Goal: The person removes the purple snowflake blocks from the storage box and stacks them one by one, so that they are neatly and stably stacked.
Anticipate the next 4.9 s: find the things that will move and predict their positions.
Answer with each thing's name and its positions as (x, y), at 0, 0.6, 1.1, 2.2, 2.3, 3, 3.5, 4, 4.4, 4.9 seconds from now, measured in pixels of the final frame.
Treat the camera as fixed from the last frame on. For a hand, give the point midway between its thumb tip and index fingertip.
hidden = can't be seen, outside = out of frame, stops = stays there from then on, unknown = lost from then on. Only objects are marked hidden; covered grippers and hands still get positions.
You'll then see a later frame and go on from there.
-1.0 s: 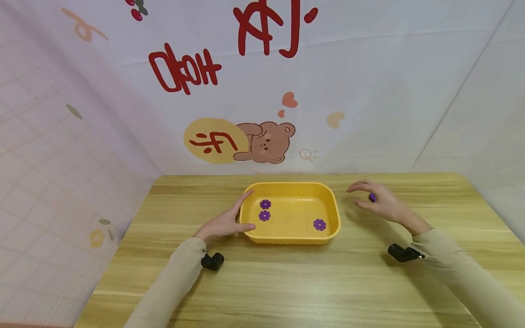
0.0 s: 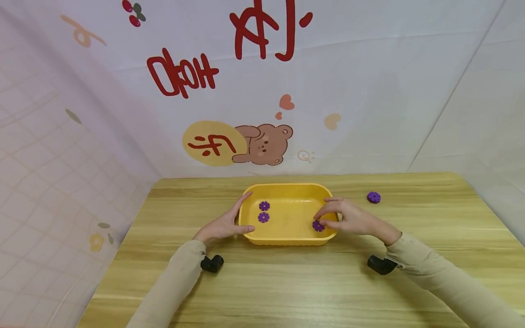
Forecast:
purple snowflake block: (318, 226) hidden hidden (293, 219) (292, 219) (290, 220) (289, 221) (291, 214) (296, 213) (308, 208)
right hand: (320, 223) (315, 229) (306, 229) (292, 222) (292, 222) (290, 223) (288, 224) (290, 217) (296, 215) (308, 209)

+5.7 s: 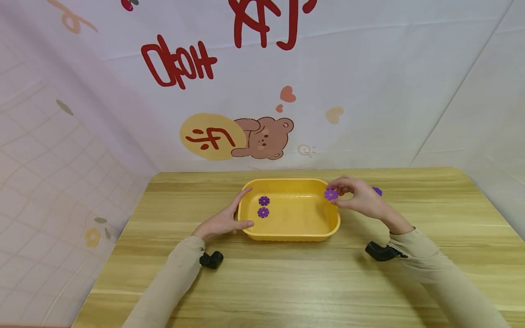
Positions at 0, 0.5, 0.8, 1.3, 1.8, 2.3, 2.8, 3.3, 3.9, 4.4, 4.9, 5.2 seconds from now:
purple snowflake block: (331, 194) (341, 195) (352, 196) (371, 190) (377, 189) stops
right hand: (330, 197) (341, 197) (352, 197) (372, 191) (378, 191) (378, 191) (377, 191) (379, 185) (355, 184) (327, 183) (289, 189) (276, 195)

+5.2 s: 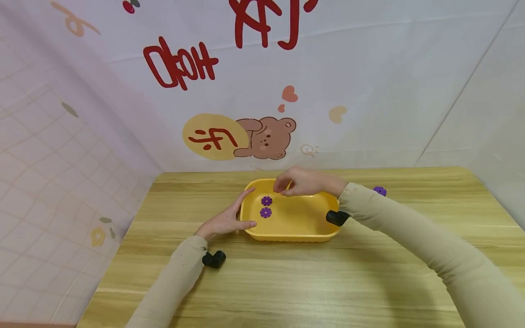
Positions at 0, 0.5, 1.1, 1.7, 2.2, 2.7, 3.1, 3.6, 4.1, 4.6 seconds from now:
purple snowflake block: (266, 212) (266, 212) (265, 213) (266, 212) (263, 214) (261, 214) (262, 210) (265, 199) (279, 187) (297, 180)
right hand: (278, 195) (268, 204) (263, 212) (265, 215) (264, 214) (263, 216) (263, 211) (266, 201) (280, 189) (299, 181)

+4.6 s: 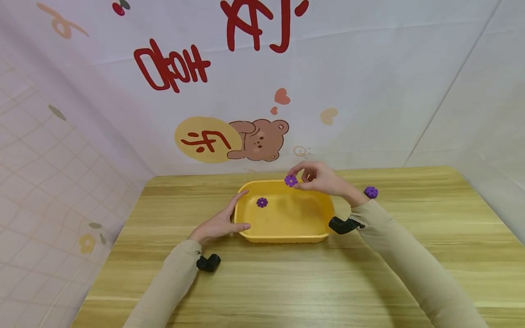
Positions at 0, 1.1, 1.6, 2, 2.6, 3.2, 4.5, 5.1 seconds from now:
purple snowflake block: (290, 181) (343, 163) (357, 171) (366, 182) (371, 190) stops
right hand: (293, 183) (347, 165) (360, 173) (370, 182) (375, 191) (375, 191) (359, 177) (337, 178)

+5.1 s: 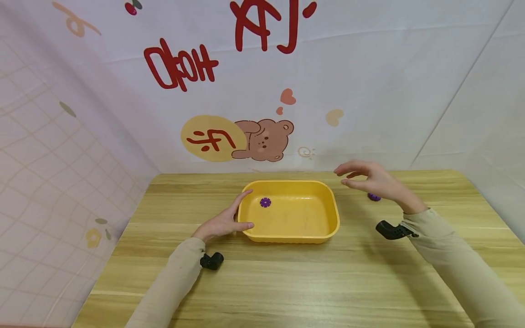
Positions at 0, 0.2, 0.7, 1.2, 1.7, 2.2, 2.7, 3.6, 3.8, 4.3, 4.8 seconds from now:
right hand: (341, 179) (331, 180) (305, 182) (285, 189) (271, 195) (264, 202) (265, 205) (268, 212) (267, 212) (267, 210) (270, 202)

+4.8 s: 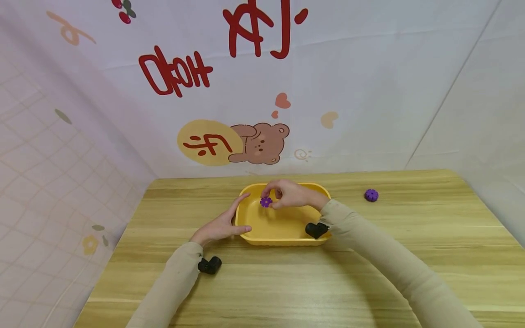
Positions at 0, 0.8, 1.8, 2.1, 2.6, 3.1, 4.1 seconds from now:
purple snowflake block: (266, 201) (286, 200) (335, 193) (350, 191) (366, 186) (371, 191) (371, 193)
right hand: (267, 205) (287, 203) (337, 195) (351, 193) (367, 187) (374, 192) (379, 188)

